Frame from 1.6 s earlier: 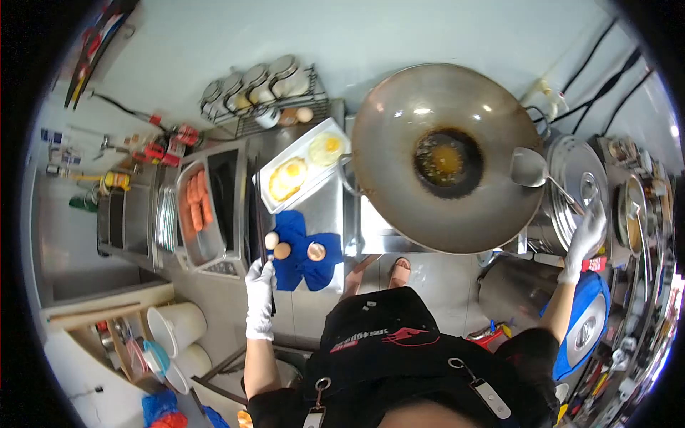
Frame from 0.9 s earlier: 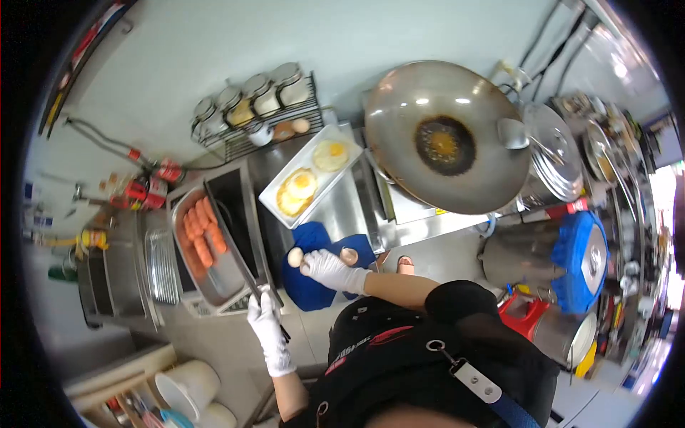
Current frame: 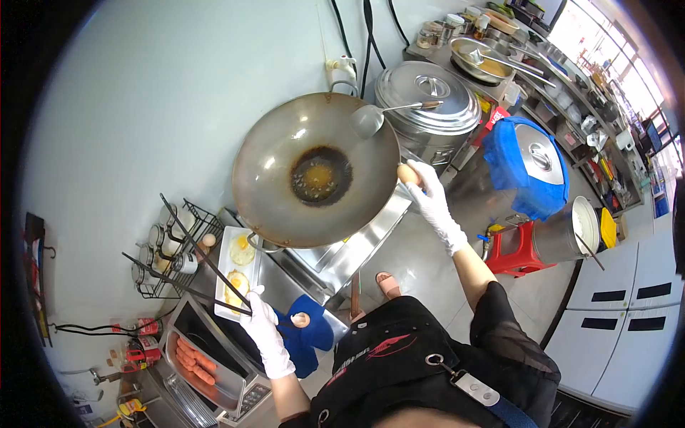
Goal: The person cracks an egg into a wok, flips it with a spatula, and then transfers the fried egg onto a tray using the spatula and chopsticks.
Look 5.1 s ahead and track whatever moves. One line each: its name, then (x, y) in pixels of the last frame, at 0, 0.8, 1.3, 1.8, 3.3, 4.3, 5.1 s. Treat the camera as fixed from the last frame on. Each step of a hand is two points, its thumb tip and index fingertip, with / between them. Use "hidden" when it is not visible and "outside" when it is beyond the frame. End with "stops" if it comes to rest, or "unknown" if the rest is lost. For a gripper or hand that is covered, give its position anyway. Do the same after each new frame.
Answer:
long dark chopsticks: (209, 280) (233, 244) (235, 194) (333, 110) (318, 140) (317, 145) (317, 128)
brown egg (shell): (408, 174) (408, 167) (404, 166) (330, 156) (305, 150) (306, 155) (301, 141)
left hand: (251, 294)/(259, 290) (273, 256)/(279, 252) (283, 229)/(283, 220) (321, 165)/(311, 143) (303, 163)/(294, 146) (303, 165)/(298, 151) (296, 156)/(287, 140)
right hand: (409, 185)/(411, 163) (409, 181)/(410, 159) (405, 179)/(406, 157) (344, 151)/(326, 147) (306, 154)/(303, 155) (310, 156)/(306, 161) (306, 144)/(303, 143)

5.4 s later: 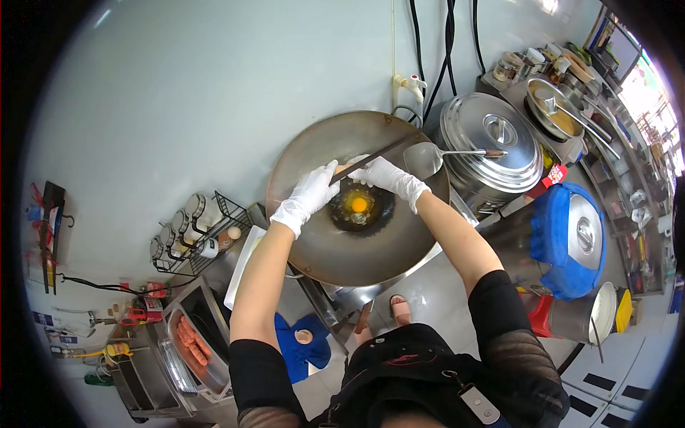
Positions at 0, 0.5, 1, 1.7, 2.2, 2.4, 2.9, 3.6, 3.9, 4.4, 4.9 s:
long dark chopsticks: (359, 166) (364, 170) (361, 169) (299, 194) (258, 321) (265, 335) (258, 341) (251, 360) (258, 359) (248, 348) (241, 354)
brown egg (shell): (346, 171) (349, 178) (352, 177) (311, 208) (272, 345) (281, 348) (287, 351) stops
left hand: (336, 184)/(334, 163) (338, 187)/(339, 179) (340, 187)/(338, 184) (299, 213)/(302, 222) (265, 353)/(270, 352) (275, 356)/(278, 355) (267, 357)/(272, 352) (258, 361)/(267, 348) (260, 350)/(265, 337) (271, 345)/(266, 331) (266, 351)/(263, 340)
right hand: (349, 174)/(351, 174) (352, 184)/(352, 182) (354, 189)/(353, 173) (316, 204)/(306, 208) (271, 347)/(268, 342) (284, 353)/(280, 345) (296, 361)/(289, 344) (351, 346)/(342, 342) (426, 304)/(415, 299) (455, 255)/(445, 233) (479, 190)/(477, 182)

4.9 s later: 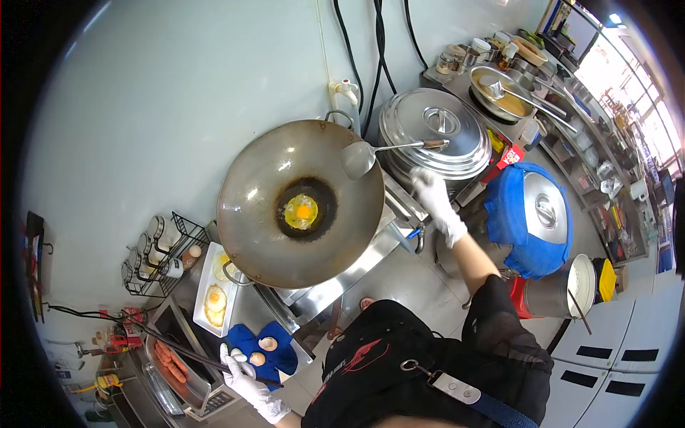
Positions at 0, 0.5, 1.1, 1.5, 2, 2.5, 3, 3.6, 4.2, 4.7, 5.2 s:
long dark chopsticks: (203, 360) (202, 381) (236, 323) (207, 343) stops
metal spatula: (384, 149) (385, 150) (347, 173) (332, 192) (334, 190) (340, 190) (337, 193) (325, 195) (316, 184) (328, 183) (331, 177)
left hand: (225, 355)/(222, 346) (233, 377)/(231, 369) (257, 345)/(257, 336) (232, 362)/(232, 353) stops
right hand: (414, 180)/(413, 173) (428, 144)/(431, 141) (413, 198)/(411, 189) (368, 211)/(365, 204) (372, 212)/(368, 206) (374, 215)/(380, 206) (361, 210)/(370, 203) (345, 202)/(351, 202) (344, 198)/(345, 188) (360, 200)/(363, 186) (372, 207)/(376, 186)

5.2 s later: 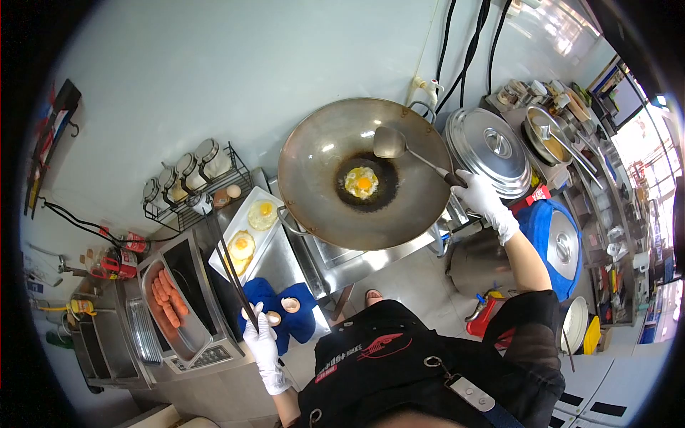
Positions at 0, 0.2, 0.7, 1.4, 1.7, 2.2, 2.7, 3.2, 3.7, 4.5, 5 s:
long dark chopsticks: (238, 287) (234, 292) (234, 291) (236, 293) (236, 294) (234, 295) (236, 297) (237, 298) (233, 309) stops
metal spatula: (418, 156) (422, 155) (423, 156) (423, 163) (423, 163) (421, 160) (428, 169) (423, 170) (411, 166) (378, 165) (405, 158)
left hand: (260, 314)/(260, 305) (257, 314)/(255, 304) (257, 311)/(256, 302) (257, 311)/(257, 302) (256, 311)/(258, 302) (255, 314)/(256, 305) (256, 313)/(257, 304) (256, 315)/(254, 305) (252, 322)/(252, 313) (252, 327)/(253, 318) (255, 320)/(252, 310)
right hand: (455, 190)/(458, 175) (463, 197)/(469, 177) (469, 206)/(476, 182) (470, 213)/(477, 190) (470, 212)/(476, 191) (467, 211)/(473, 190) (470, 216)/(477, 196) (455, 188)/(456, 190) (442, 169)/(447, 175) (423, 172)/(419, 173) (443, 171)/(439, 169)

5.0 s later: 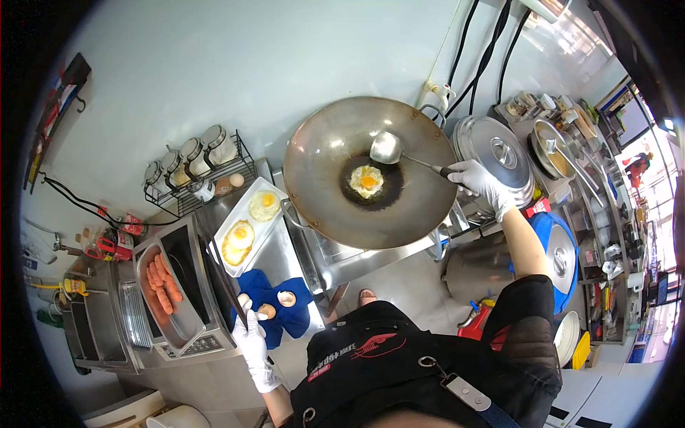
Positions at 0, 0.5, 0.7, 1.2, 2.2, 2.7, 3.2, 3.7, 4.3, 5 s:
metal spatula: (413, 160) (397, 166) (382, 163) (397, 169) (387, 168) (392, 169) (411, 163) (388, 168) (400, 168) (414, 161)
right hand: (451, 176)/(446, 174) (432, 174)/(431, 177) (420, 173)/(416, 176) (438, 184)/(433, 182) (420, 179)/(419, 182) (431, 186)/(427, 186) (441, 188)/(441, 181) (418, 183)/(415, 185) (440, 199)/(439, 184) (449, 192)/(452, 189)

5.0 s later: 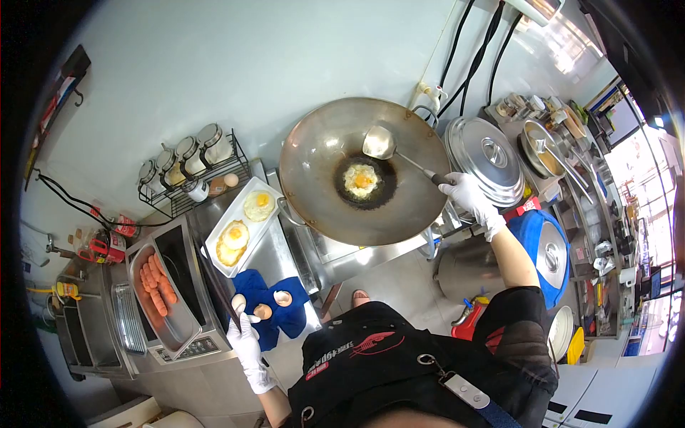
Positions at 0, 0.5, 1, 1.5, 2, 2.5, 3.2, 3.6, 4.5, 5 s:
long dark chopsticks: (227, 301) (228, 297) (226, 295) (216, 314) (216, 314) (220, 311) hidden hidden (221, 307) (220, 311)
metal spatula: (409, 159) (422, 161) (430, 183) (417, 195) (405, 180) (406, 158) (412, 185) (397, 168) (415, 186) (409, 160)
left hand: (242, 314)/(244, 306) (245, 309)/(243, 298) (241, 310)/(243, 301) (233, 328)/(235, 319) (235, 325)/(236, 316) (239, 324)/(240, 314) unknown
right hand: (443, 188)/(446, 186) (460, 196)/(464, 190) (467, 189)/(472, 187) (448, 181)/(457, 184) (436, 172)/(449, 173) (433, 163)/(435, 154) (440, 174)/(452, 171) (427, 164)/(435, 161) (444, 175)/(457, 173) (432, 160)/(438, 152)

